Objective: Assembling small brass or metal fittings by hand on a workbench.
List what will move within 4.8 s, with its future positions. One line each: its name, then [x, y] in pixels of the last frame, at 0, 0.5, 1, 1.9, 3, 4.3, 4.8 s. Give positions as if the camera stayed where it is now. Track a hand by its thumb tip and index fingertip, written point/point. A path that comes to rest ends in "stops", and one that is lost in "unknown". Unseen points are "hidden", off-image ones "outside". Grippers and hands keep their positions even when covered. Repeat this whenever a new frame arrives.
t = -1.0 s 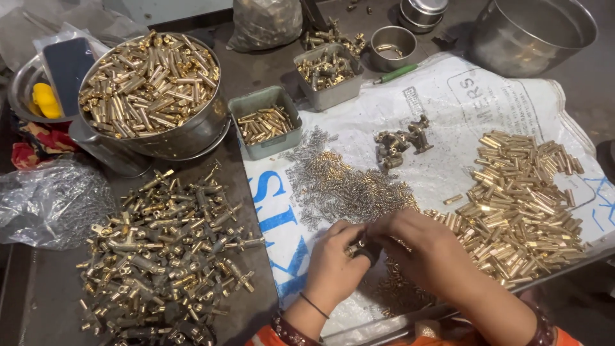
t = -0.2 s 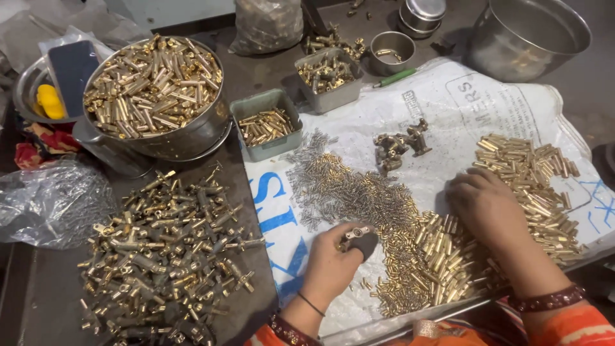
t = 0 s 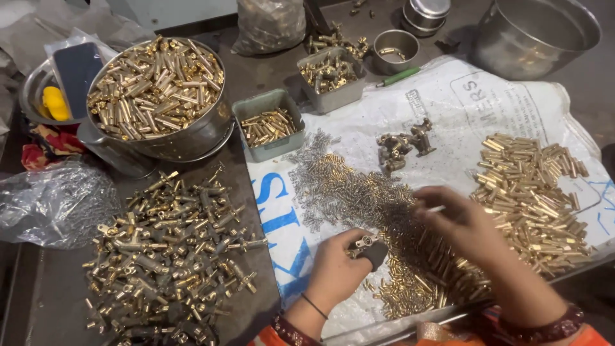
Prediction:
bunch of dark brass fittings: [360, 245] [365, 251] [342, 253] [342, 252] hidden hidden hidden
bunch of dark brass fittings: hidden hidden hidden hidden hidden [325, 216] [361, 236]
small brass cylinder: [434, 209] [377, 237] hidden hidden hidden hidden hidden
left hand: [368, 253]/[369, 235] [374, 262]/[374, 241] [343, 223]/[359, 232] [335, 215]/[355, 231] [177, 234]/[158, 208] [335, 229]/[328, 198] [359, 250]/[368, 222]
right hand: [421, 215]/[417, 201] [390, 234]/[382, 225] [387, 241]/[384, 224] [382, 236]/[378, 224] [425, 237]/[418, 232] [370, 235]/[358, 222] [383, 230]/[375, 217]

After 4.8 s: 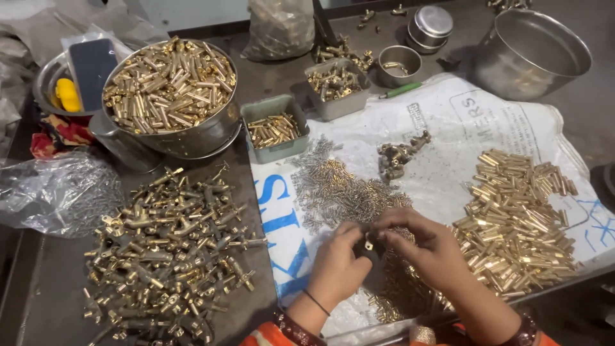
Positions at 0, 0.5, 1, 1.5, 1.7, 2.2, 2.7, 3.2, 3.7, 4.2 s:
bunch of dark brass fittings: [367, 242] [371, 244] [357, 238] [358, 240] [364, 244] [375, 254] [371, 272] [355, 248] stops
left hand: [365, 256]/[374, 230] [376, 258]/[386, 239] [364, 252]/[378, 235] [364, 256]/[376, 237] [366, 262]/[376, 241] [377, 272]/[386, 251] [380, 257]/[387, 267] [354, 221]/[368, 238] [346, 219]/[363, 240] [348, 218]/[362, 245]
right hand: [389, 238]/[382, 225] [411, 227]/[408, 218] [426, 237]/[432, 229] [403, 248]/[397, 233] [399, 251]/[392, 235] [404, 242]/[396, 231] [391, 257]/[387, 237] [383, 274]/[379, 263] [375, 289]/[370, 274] [381, 250]/[375, 237]

